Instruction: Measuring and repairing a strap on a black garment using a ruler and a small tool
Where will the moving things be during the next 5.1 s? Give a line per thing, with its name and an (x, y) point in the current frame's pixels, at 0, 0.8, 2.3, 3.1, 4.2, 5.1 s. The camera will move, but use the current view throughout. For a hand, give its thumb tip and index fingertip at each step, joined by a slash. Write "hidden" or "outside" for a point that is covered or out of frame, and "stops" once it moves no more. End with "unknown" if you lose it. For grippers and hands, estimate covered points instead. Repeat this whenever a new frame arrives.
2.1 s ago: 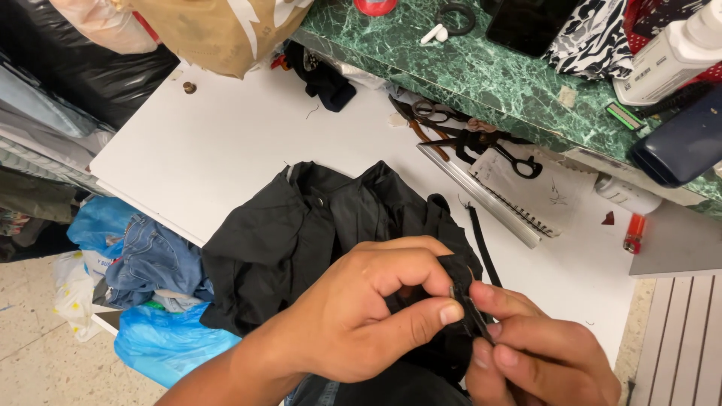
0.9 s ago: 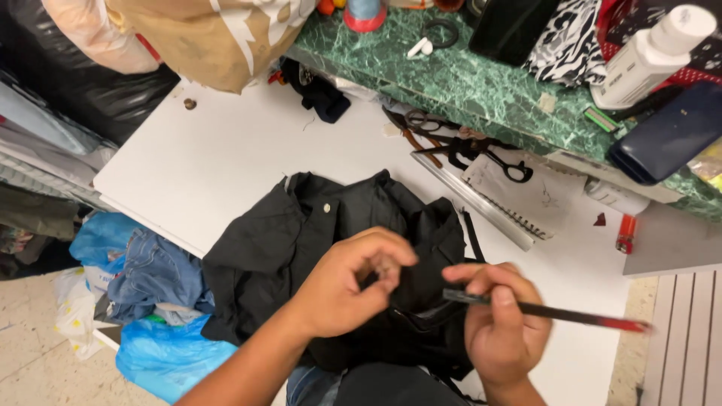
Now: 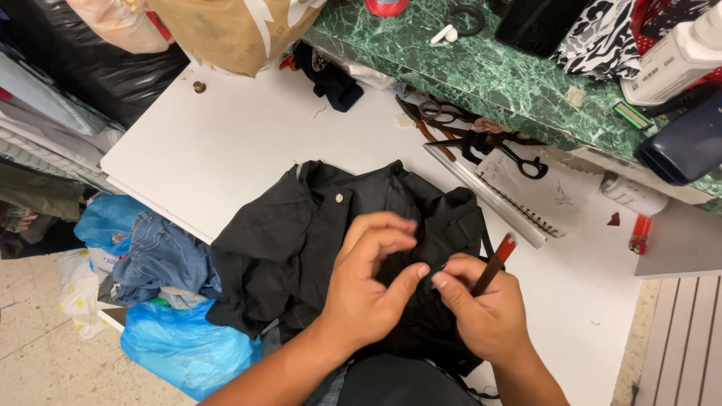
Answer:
black garment: (329, 259) (336, 254) (324, 245) (325, 244) (326, 247) (335, 247)
hacksaw blade with red end: (483, 282) (499, 288) (538, 350) (531, 341) (505, 347) (555, 341)
left hand: (423, 265)/(410, 251) (453, 298)/(450, 220) (449, 252)/(415, 280) (446, 255)/(428, 277) (446, 254)/(417, 279) (455, 270)/(425, 287)
right hand: (439, 276)/(439, 282) (456, 286)/(454, 300) (505, 313)/(508, 301) (490, 301)/(498, 288) (475, 303)/(482, 291) (485, 304)/(484, 296)

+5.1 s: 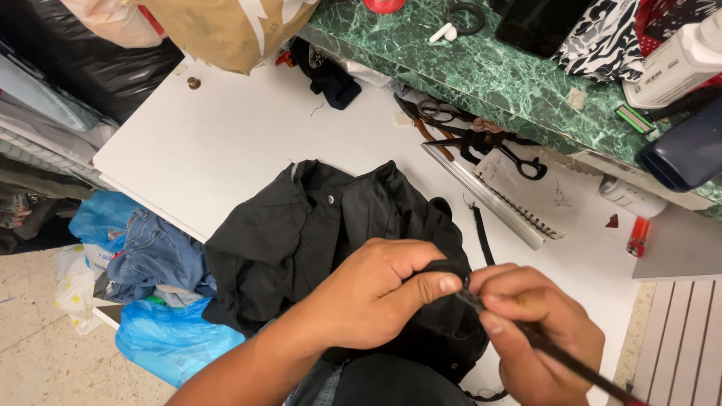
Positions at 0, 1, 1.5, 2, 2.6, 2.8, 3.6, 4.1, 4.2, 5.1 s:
black garment: (333, 254) (331, 259) (334, 259) (337, 260) (339, 259) (338, 260) (335, 261) (335, 261) (334, 261) (290, 251)
hacksaw blade with red end: (558, 354) (523, 379) (555, 364) (580, 370) (585, 352) (570, 355) (552, 381) (574, 372) (560, 380) (485, 324)
left hand: (456, 279)/(425, 295) (447, 281)/(395, 310) (461, 279)/(411, 308) (472, 296)/(435, 320) (478, 303)/(464, 312) (472, 304)/(462, 310) (474, 305)/(466, 310) (479, 311)/(472, 313) (474, 309)/(468, 309) (394, 266)/(379, 241)
right hand: (487, 314)/(485, 305) (463, 332)/(468, 329) (493, 323)/(495, 316) (489, 333)/(486, 331) (487, 330)/(483, 333) (482, 328)/(478, 319) (486, 340)/(479, 336) (491, 336)/(482, 327) (484, 339)/(478, 334) unknown

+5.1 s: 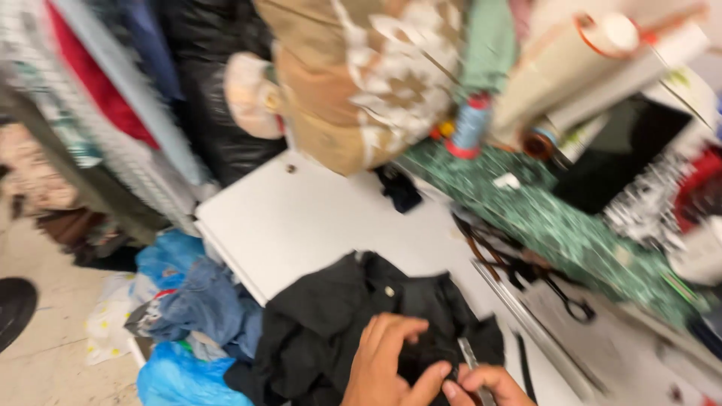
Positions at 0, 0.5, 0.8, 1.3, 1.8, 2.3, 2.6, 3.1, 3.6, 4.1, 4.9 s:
black garment: (355, 327) (357, 349) (370, 351) (368, 338) (364, 336) (364, 336) (361, 341) (355, 348) (358, 341) (358, 343) (364, 344)
hacksaw blade with red end: outside outside outside (503, 399) (511, 398) (509, 394) (510, 388) (501, 383) outside outside outside
left hand: (441, 363)/(431, 338) (442, 384)/(436, 381) (434, 369)/(444, 349) (453, 355)/(460, 348) (449, 349)/(449, 347) (450, 353)/(442, 358) (442, 370)/(431, 367) (434, 369)/(420, 368) (454, 376)/(444, 371) (466, 384)/(457, 381) (474, 386)/(471, 379)

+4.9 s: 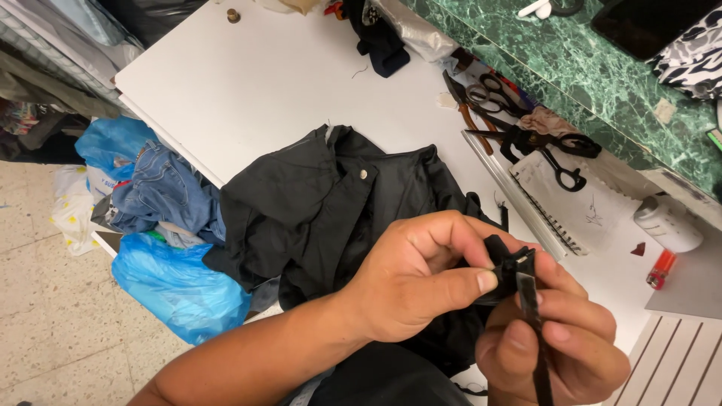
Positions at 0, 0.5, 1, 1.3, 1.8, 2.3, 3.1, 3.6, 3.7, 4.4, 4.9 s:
hacksaw blade with red end: (539, 355) (528, 346) (522, 347) (518, 347) (528, 354) (523, 348) (507, 347) (553, 327) (537, 321) (512, 316) (554, 323)
left hand: (488, 280)/(482, 271) (494, 276)/(487, 270) (495, 274)/(488, 268) (496, 275)/(489, 269) (495, 276)/(490, 272) (490, 274)/(485, 269) (483, 273)/(478, 272) (480, 288)/(476, 279) (471, 286)/(466, 279) (467, 288)/(462, 281) (459, 259)/(454, 244)
right hand: (530, 333)/(560, 334) (521, 307)/(540, 315) (520, 312)/(539, 320) (517, 308)/(532, 315) (525, 320)/(544, 322) (521, 313)/(539, 317) (502, 304)/(512, 310) (500, 281)/(529, 285) (489, 266)/(507, 280) (474, 277)/(487, 283) (493, 294)/(517, 287)

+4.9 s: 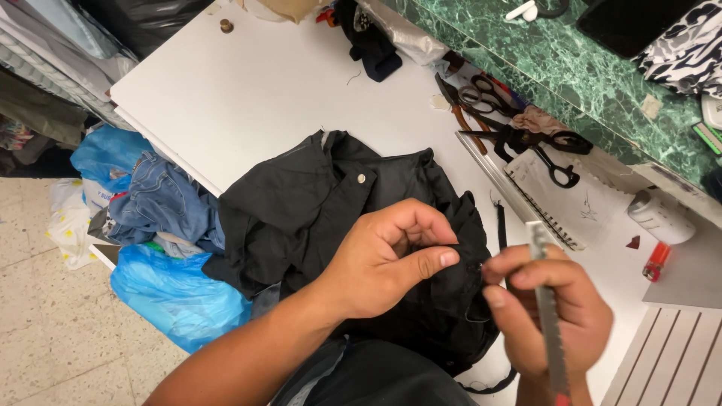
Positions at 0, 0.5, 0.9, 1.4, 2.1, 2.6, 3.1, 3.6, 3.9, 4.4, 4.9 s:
hacksaw blade with red end: (548, 318) (508, 332) (497, 317) (504, 311) (513, 295) (511, 291) (508, 275) (504, 278) (515, 265) (524, 276) (526, 290)
left hand: (454, 258)/(448, 243) (453, 255)/(446, 247) (438, 240)/(433, 230) (437, 264)/(430, 258) (430, 256)/(417, 262) (453, 257)/(428, 264) (440, 231)/(432, 215) (432, 241)/(440, 235) (431, 245)/(426, 247) (447, 249)/(437, 242) (439, 270)/(422, 280)
right hand: (488, 292)/(511, 284) (455, 290)/(485, 303) (435, 282)/(462, 284) (451, 269)/(471, 276) (468, 241)/(492, 254) (455, 244)/(482, 246) (462, 229)/(475, 235) (458, 232)/(474, 236) (457, 233)/(478, 220) (455, 244)/(480, 232) (453, 262)/(493, 243)

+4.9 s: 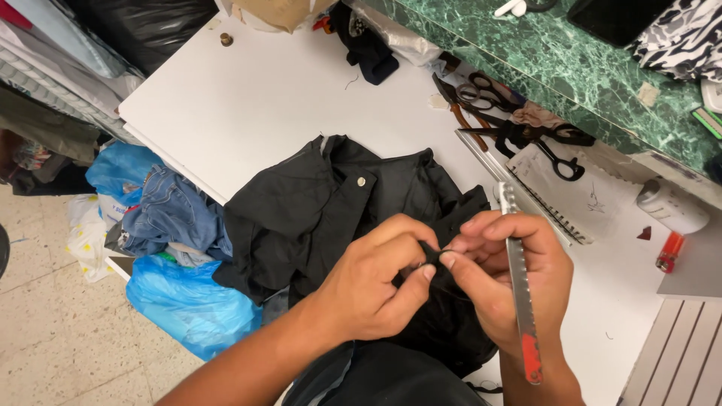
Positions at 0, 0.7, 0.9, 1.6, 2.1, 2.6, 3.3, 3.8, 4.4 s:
black garment: (338, 240) (334, 238) (337, 237) (358, 235) (356, 239) (355, 240) (351, 245) (354, 248) (356, 247)
hacksaw blade with red end: (520, 284) (485, 316) (507, 311) (517, 348) (538, 370) (540, 374) (544, 383) (536, 384) (550, 377)
left hand: (430, 268)/(415, 278) (430, 256)/(416, 265) (428, 266)/(413, 272) (468, 275)/(460, 275) (486, 296)/(484, 293) (487, 300)/(482, 298) (466, 312)/(471, 306) (473, 311)/(478, 310) (476, 327)/(488, 326)
right hand: (448, 259)/(486, 239) (438, 267)/(455, 272) (455, 257)/(477, 270) (503, 355)/(500, 347) (514, 337)/(540, 349) (513, 329)/(531, 337) (527, 360)/(552, 373) (514, 347)/(534, 356) (530, 338)/(543, 346)

